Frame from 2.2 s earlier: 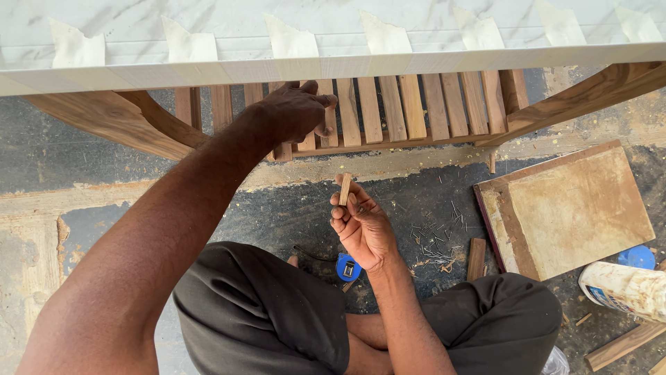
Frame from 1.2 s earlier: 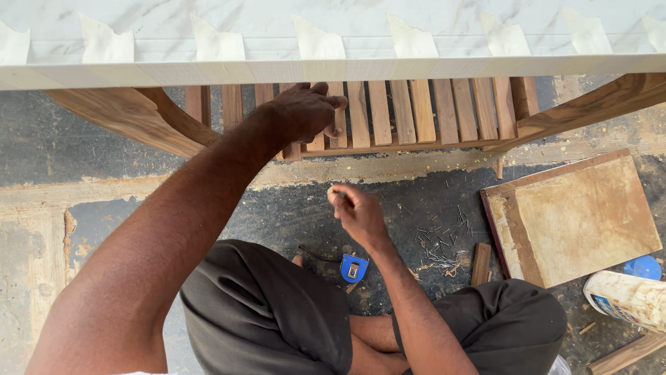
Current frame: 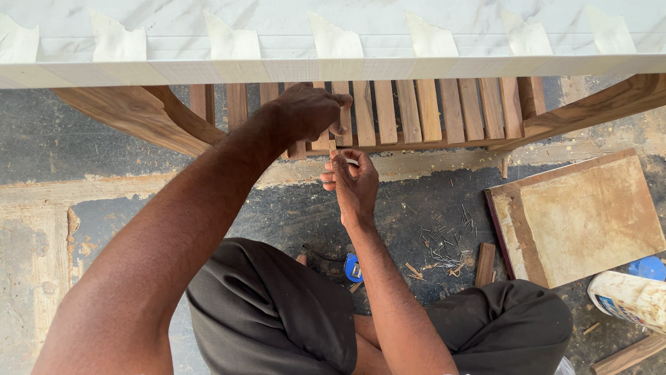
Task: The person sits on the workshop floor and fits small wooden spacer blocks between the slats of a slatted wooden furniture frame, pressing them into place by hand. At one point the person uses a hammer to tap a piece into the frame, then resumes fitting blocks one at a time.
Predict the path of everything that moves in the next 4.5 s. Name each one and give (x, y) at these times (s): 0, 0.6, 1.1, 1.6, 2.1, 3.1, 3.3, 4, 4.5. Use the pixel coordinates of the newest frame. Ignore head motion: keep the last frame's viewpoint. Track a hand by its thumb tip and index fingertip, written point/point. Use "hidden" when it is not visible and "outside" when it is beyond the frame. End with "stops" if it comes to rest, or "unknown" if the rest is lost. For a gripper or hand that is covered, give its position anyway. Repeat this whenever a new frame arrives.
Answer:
small wooden spacer block: (333, 150) (334, 153) (307, 153) (309, 152) (306, 152) (333, 148) (333, 147) hidden hidden
left hand: (329, 135)/(336, 135) (319, 131)/(341, 133) (323, 131)/(341, 133) (323, 133)/(339, 134) (316, 132)/(337, 135) (324, 133)/(339, 132) (319, 133)/(339, 131) (315, 128)/(344, 133) (328, 134)/(342, 130)
right hand: (337, 155)/(338, 156) (334, 140)/(333, 157) (309, 155)/(307, 163) (311, 153)/(316, 154) (310, 156)/(310, 136) (328, 159)/(332, 149) (327, 154)/(332, 144) (305, 156)/(310, 137) (308, 158)/(309, 139)

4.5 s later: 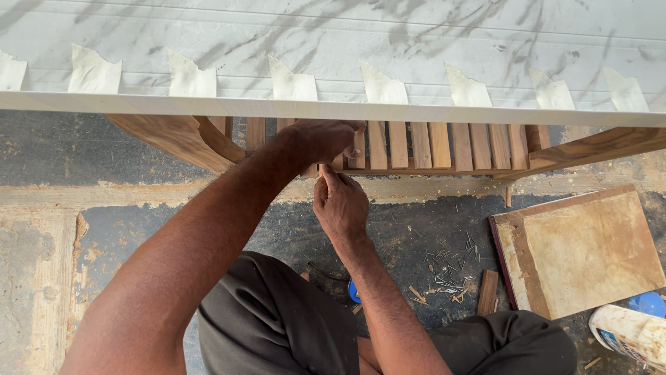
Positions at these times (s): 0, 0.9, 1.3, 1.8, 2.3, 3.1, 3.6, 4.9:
small wooden spacer block: hidden hidden (323, 172) (323, 173) (323, 171) (307, 207) (300, 196) (297, 179)
left hand: (342, 158)/(355, 154) (333, 156)/(351, 153) (297, 176)/(294, 162) (294, 167)/(288, 172) (306, 151)/(304, 147) (294, 155)/(298, 153) (297, 156)/(303, 151) (300, 164)/(302, 159)
right hand: (322, 180)/(323, 162) (338, 182)/(328, 156) (332, 185)/(327, 164) (332, 183)/(328, 163) (334, 175)/(329, 160) (315, 206)/(310, 197) (307, 195)/(302, 193) (316, 193)/(318, 177)

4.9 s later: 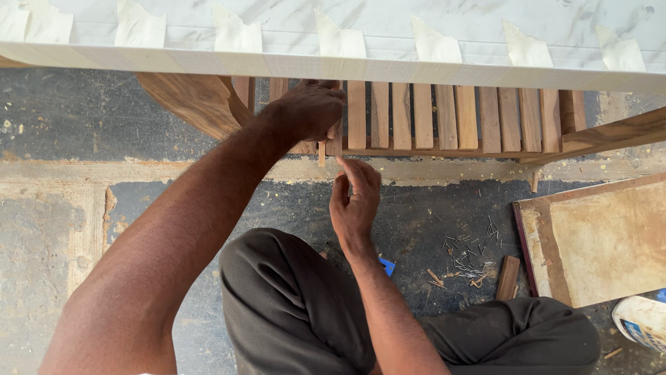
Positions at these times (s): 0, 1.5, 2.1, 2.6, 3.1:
small wooden spacer block: (322, 154) (322, 154) (322, 154) (316, 180) (311, 200)
left hand: (321, 143)/(324, 138) (302, 123)/(307, 122) (323, 111)/(325, 109) (312, 110)/(314, 109) (322, 128)/(323, 120)
right hand: (336, 173)/(339, 156) (346, 169)/(329, 145) (348, 163)/(347, 154) (295, 173)/(288, 149) (319, 203)/(320, 201)

